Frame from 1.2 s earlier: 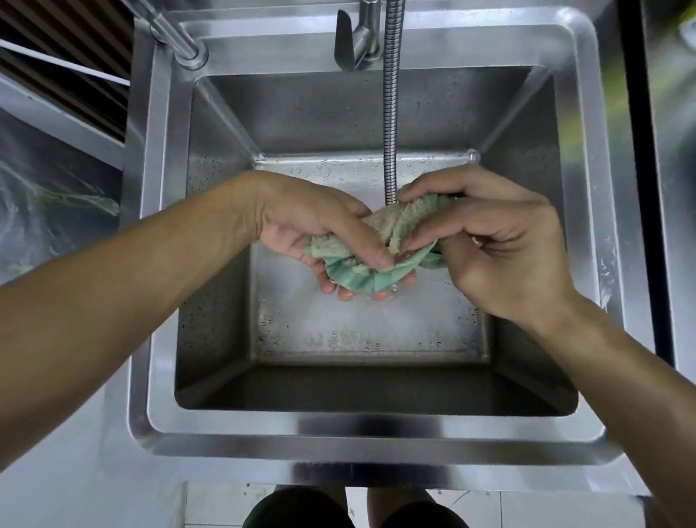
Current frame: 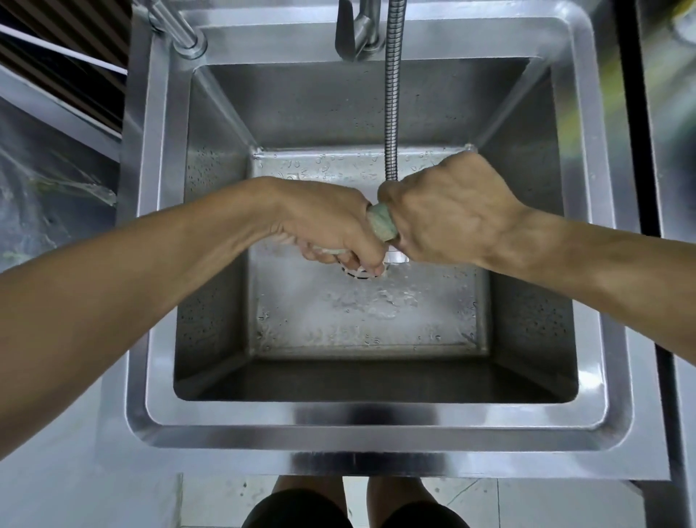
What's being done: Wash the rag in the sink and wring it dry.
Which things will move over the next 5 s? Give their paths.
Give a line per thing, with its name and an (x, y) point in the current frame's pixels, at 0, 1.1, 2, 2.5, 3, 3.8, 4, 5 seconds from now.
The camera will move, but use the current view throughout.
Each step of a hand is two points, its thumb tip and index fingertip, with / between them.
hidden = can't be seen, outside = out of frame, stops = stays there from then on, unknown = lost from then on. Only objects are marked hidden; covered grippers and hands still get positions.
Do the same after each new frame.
green polka-dot rag: (382, 222) (405, 211) (409, 197) (398, 198) (397, 201) (419, 191) (407, 208) (391, 231)
left hand: (372, 276)/(359, 265) (403, 250)/(386, 232) (391, 219)/(379, 199) (369, 190)/(363, 179) (396, 244)/(379, 228) (386, 198)/(389, 179) (373, 200)/(393, 177) (388, 255)/(363, 255)
right hand: (392, 212)/(406, 211) (405, 194)/(423, 201) (426, 226)/(416, 194) (406, 218)/(417, 215) (408, 196)/(404, 191) (407, 237)/(419, 240) (390, 272)/(414, 263) (399, 244)/(406, 243)

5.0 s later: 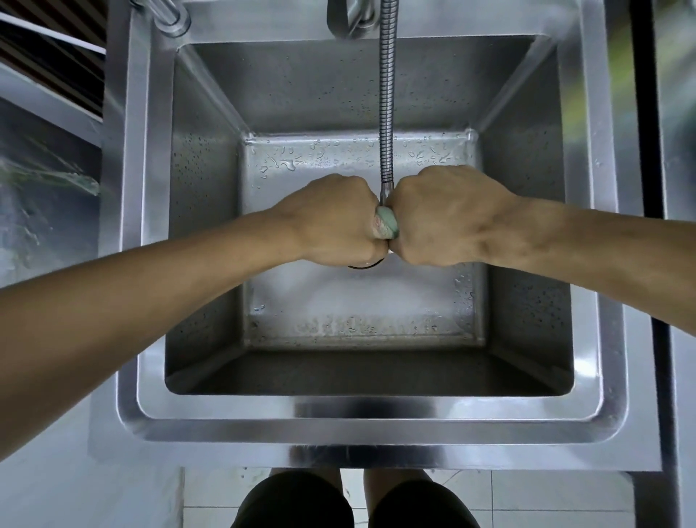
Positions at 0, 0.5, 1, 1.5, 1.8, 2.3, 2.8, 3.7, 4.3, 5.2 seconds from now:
green polka-dot rag: (385, 222) (386, 213) (377, 237) (378, 204) (364, 196) (343, 231) (360, 221) (521, 284) outside outside
left hand: (383, 247)/(356, 247) (388, 233)/(367, 208) (353, 221)/(346, 220) (341, 183)/(335, 181) (298, 166)/(288, 153) (345, 184)/(361, 155) (311, 184)/(326, 171) (485, 207)/(547, 172) outside outside
right hand: (393, 235)/(401, 234) (399, 174)/(409, 213) (396, 248)/(395, 182) (384, 237)/(409, 230) (432, 196)/(459, 188) (346, 240)/(369, 196) (416, 230)/(431, 189) (613, 347)/(622, 305) outside outside

